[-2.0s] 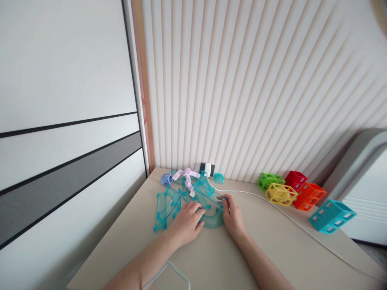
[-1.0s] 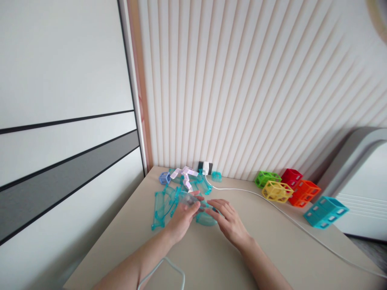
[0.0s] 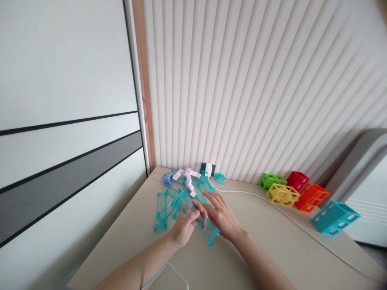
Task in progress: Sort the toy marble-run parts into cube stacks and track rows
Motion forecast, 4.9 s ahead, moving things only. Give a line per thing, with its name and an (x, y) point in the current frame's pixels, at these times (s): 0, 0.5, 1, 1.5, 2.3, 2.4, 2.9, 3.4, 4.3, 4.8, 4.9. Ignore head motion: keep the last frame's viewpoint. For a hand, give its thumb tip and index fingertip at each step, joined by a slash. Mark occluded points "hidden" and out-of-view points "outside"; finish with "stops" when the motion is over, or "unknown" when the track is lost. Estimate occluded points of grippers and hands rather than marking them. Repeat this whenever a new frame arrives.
wavy translucent teal track: (200, 220) (202, 231) (204, 233) (204, 233) (193, 225) (192, 223) (187, 211) (197, 206) (200, 211) (201, 209) (201, 208)
wavy translucent teal track: (174, 203) (174, 203) (177, 201) (181, 203) (188, 200) (189, 198) (200, 192) (218, 189) (207, 203) (209, 205) (211, 203)
left hand: (200, 210)/(201, 210) (206, 225)/(207, 226) (208, 227)/(208, 228) (207, 226)/(209, 228) (191, 207)/(194, 215) (190, 204)/(192, 213) (190, 196)/(190, 202) (204, 206)/(201, 200) (206, 208)/(207, 203) (205, 206)/(203, 198) (205, 205)/(203, 196)
right hand: (207, 209)/(199, 203) (182, 202)/(178, 202) (189, 199)/(187, 200) (193, 198)/(189, 197) (205, 199)/(198, 203) (208, 198)/(199, 201) (208, 197)/(205, 201) (222, 199)/(224, 192) (214, 216)/(208, 206) (213, 218)/(209, 203) (215, 214)/(211, 201)

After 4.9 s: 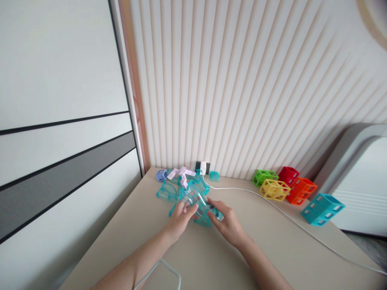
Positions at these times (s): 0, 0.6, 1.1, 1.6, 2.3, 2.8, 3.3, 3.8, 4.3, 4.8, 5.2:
wavy translucent teal track: (195, 206) (195, 209) (194, 207) (194, 206) (198, 212) (195, 219) (193, 213) (194, 210) (193, 210) (190, 213) (190, 224)
wavy translucent teal track: (204, 201) (201, 202) (201, 201) (205, 199) (205, 199) (214, 193) (207, 195) (202, 198) (202, 195) (203, 192) (209, 196)
left hand: (199, 204)/(197, 195) (199, 204)/(199, 198) (198, 202)/(197, 197) (197, 203)/(196, 197) (198, 202)/(200, 200) (198, 202)/(201, 202) (195, 200)/(197, 200) (193, 198)/(194, 205) (194, 198)/(196, 197) (191, 196)/(197, 201) (195, 202)/(203, 206)
right hand: (209, 212)/(205, 199) (206, 215)/(202, 202) (206, 215)/(202, 203) (219, 199)/(212, 203) (217, 201)/(210, 204) (226, 196)/(221, 203) (218, 199)/(213, 207) (215, 201)/(206, 202) (214, 202)/(208, 195) (211, 206)/(210, 193) (214, 206)/(214, 194)

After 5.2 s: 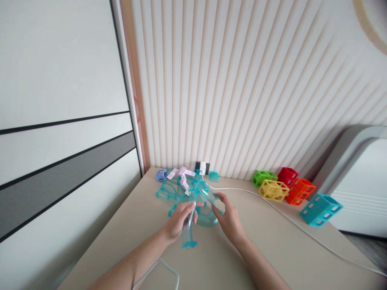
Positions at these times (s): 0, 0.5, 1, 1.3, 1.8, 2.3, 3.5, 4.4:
wavy translucent teal track: (189, 224) (189, 224) (190, 224) (190, 225) (193, 227) (189, 198) (202, 195) (203, 194)
wavy translucent teal track: (208, 196) (216, 194) (205, 214) (203, 221) (202, 225) (191, 191) (202, 191) (203, 190)
left hand: (194, 202)/(202, 206) (195, 204)/(205, 217) (197, 202)/(200, 216) (198, 203)/(201, 217) (199, 205)/(201, 217) (192, 197)/(191, 196) (187, 195)/(189, 187) (187, 195)/(189, 186)
right hand: (213, 206)/(214, 195) (218, 201)/(222, 193) (216, 208)/(211, 203) (214, 211)/(207, 209) (211, 213)/(205, 202) (208, 210)/(206, 195) (223, 196)/(216, 191) (224, 198)/(219, 190)

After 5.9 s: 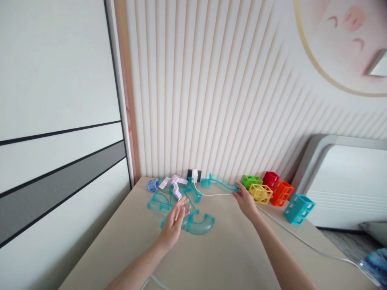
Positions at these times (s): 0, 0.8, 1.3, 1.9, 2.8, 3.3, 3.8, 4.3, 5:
left hand: (184, 208)/(186, 198) (191, 215)/(193, 203) (191, 216)/(194, 207) (193, 221)/(198, 211) (190, 227)/(192, 221) stops
right hand: (233, 191)/(233, 182) (234, 191)/(236, 187) (233, 189)/(229, 185) (230, 188)/(227, 179) (194, 223)/(190, 212) (198, 218)/(193, 214) (200, 218)/(198, 216) (203, 214)/(202, 215) (204, 215)/(203, 216)

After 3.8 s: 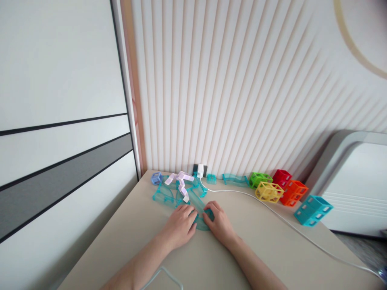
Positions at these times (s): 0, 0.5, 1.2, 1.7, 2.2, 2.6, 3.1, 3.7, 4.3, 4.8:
straight translucent teal track: (198, 201) (200, 202) (200, 203) (199, 204) (203, 201) (206, 201) (206, 205) (206, 203) (203, 206) (206, 197)
left hand: (195, 223)/(200, 216) (194, 223)/(199, 216) (195, 223)/(200, 215) (194, 223)/(200, 216) (192, 224)/(204, 219) (192, 225)/(204, 221) (193, 224)/(204, 213) (199, 225)/(202, 207) (191, 201)/(190, 193) (194, 208)/(190, 191)
right hand: (205, 213)/(204, 212) (209, 210)/(208, 210) (210, 211)/(209, 212) (210, 209)/(209, 210) (215, 206)/(214, 208) (218, 204)/(216, 206) (219, 208)/(214, 211) (221, 210)/(217, 210) (217, 214)/(213, 204) (223, 203)/(225, 186)

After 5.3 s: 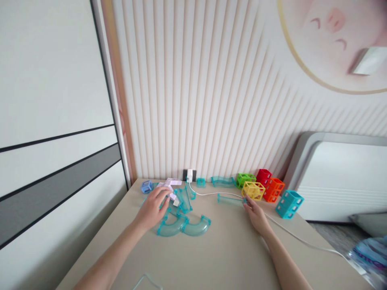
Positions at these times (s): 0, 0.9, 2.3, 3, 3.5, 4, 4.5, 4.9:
straight translucent teal track: (232, 201) (225, 202) (225, 203) (225, 202) (225, 202) (224, 202) (228, 195) (201, 191)
straight translucent teal track: (154, 207) (156, 208) (154, 203) (154, 198) (157, 198) (160, 192) (169, 196) (178, 198)
left hand: (167, 199)/(172, 194) (145, 203)/(146, 200) (146, 198)/(147, 189) (151, 200)/(152, 189) (162, 206)/(159, 190) (159, 202)/(152, 187) (157, 199)/(159, 187) (175, 197)/(173, 187)
right hand: (243, 202)/(242, 194) (236, 205)/(234, 196) (234, 207)/(233, 198) (234, 206)/(233, 198) (234, 206)/(233, 199) (234, 207)/(233, 199) (236, 200)/(237, 192) (210, 199)/(211, 189)

